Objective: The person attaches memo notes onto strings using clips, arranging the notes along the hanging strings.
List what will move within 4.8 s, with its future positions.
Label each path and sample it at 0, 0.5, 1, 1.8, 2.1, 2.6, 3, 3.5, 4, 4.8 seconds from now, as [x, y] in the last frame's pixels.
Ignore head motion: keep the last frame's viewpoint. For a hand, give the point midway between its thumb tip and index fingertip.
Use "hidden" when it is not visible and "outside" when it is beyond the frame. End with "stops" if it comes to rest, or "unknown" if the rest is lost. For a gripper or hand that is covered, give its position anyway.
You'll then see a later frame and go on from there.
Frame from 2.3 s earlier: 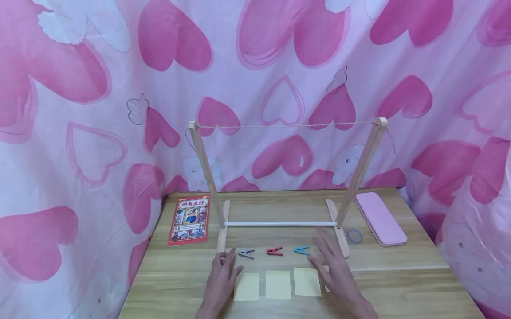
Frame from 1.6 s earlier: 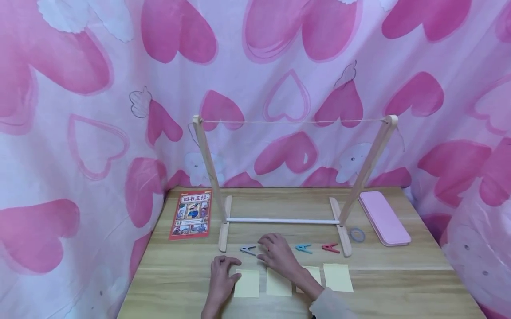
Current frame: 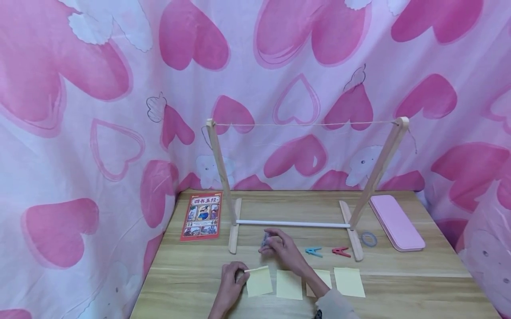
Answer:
gray clothespin: [265, 241] [265, 225] [265, 177] [249, 119] [247, 117] [244, 119] [242, 123] stops
yellow memo note: [259, 281] [257, 267] [253, 219] [252, 153] [249, 145] [248, 140] [248, 139] [248, 140] [248, 145] [246, 140]
left hand: [249, 276] [249, 259] [241, 209] [237, 141] [233, 132] [232, 129] [231, 128] [232, 129] [232, 134] [240, 153]
right hand: [267, 236] [265, 226] [265, 176] [247, 106] [244, 103] [240, 108] [236, 114] [238, 116] [239, 113] [281, 203]

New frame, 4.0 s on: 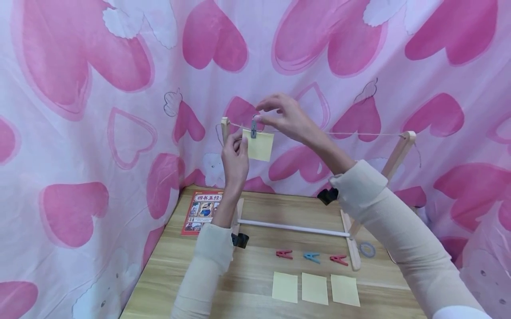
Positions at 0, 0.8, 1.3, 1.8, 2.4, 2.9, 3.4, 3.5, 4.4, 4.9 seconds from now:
red clothespin: [284, 254] [284, 254] [284, 254] [284, 254] [284, 254] [286, 253] [294, 248] [297, 245] [317, 198] [313, 154]
yellow memo note: [285, 287] [285, 287] [285, 287] [285, 287] [285, 287] [285, 286] [287, 278] [288, 278] [291, 226] [292, 175]
left hand: [246, 134] [251, 153] [265, 198] [281, 263] [284, 282] [281, 283] [280, 274] [280, 272] [277, 217] [277, 164]
right hand: [256, 114] [289, 204] [301, 224] [294, 242] [291, 255] [292, 256] [294, 247] [295, 243] [317, 196] [313, 146]

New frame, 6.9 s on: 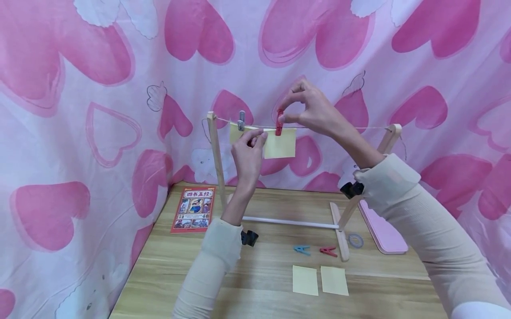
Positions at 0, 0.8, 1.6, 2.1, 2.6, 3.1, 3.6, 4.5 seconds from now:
blue clothespin: [302, 250] [302, 250] [302, 250] [302, 250] [302, 250] [302, 250] [302, 250] [321, 236]
yellow memo note: [305, 281] [305, 281] [305, 281] [305, 281] [305, 281] [305, 281] [305, 281] [303, 266]
left hand: [267, 130] [266, 143] [271, 157] [269, 159] [267, 205] [298, 263] [299, 275] [295, 259]
right hand: [281, 114] [281, 115] [279, 118] [298, 128] [322, 214] [315, 232] [311, 254] [320, 234]

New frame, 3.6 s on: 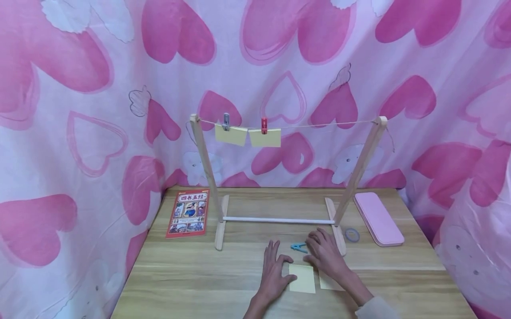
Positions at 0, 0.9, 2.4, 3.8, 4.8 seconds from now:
blue clothespin: [299, 247] [314, 233] [311, 119] [299, 122] [301, 125]
yellow memo note: [302, 278] [297, 265] [304, 153] [301, 143] [302, 146]
left hand: [296, 273] [290, 258] [293, 147] [290, 137] [298, 154]
right hand: [307, 251] [314, 231] [315, 109] [301, 114] [307, 115]

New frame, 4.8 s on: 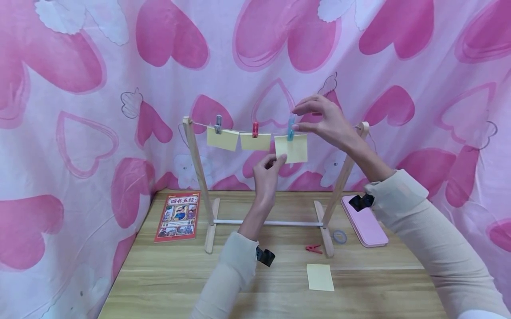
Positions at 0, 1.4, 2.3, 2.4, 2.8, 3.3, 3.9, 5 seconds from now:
red clothespin: [314, 249] [314, 249] [314, 249] [314, 247] [317, 246] [321, 242] [334, 251] [358, 151]
yellow memo note: [320, 277] [320, 277] [321, 276] [321, 277] [321, 280] [332, 270] [325, 281] [323, 183]
left hand: [287, 156] [301, 243] [314, 280] [314, 281] [312, 284] [312, 283] [321, 276] [311, 173]
right hand: [295, 119] [326, 235] [321, 253] [322, 252] [323, 249] [328, 244] [344, 255] [358, 147]

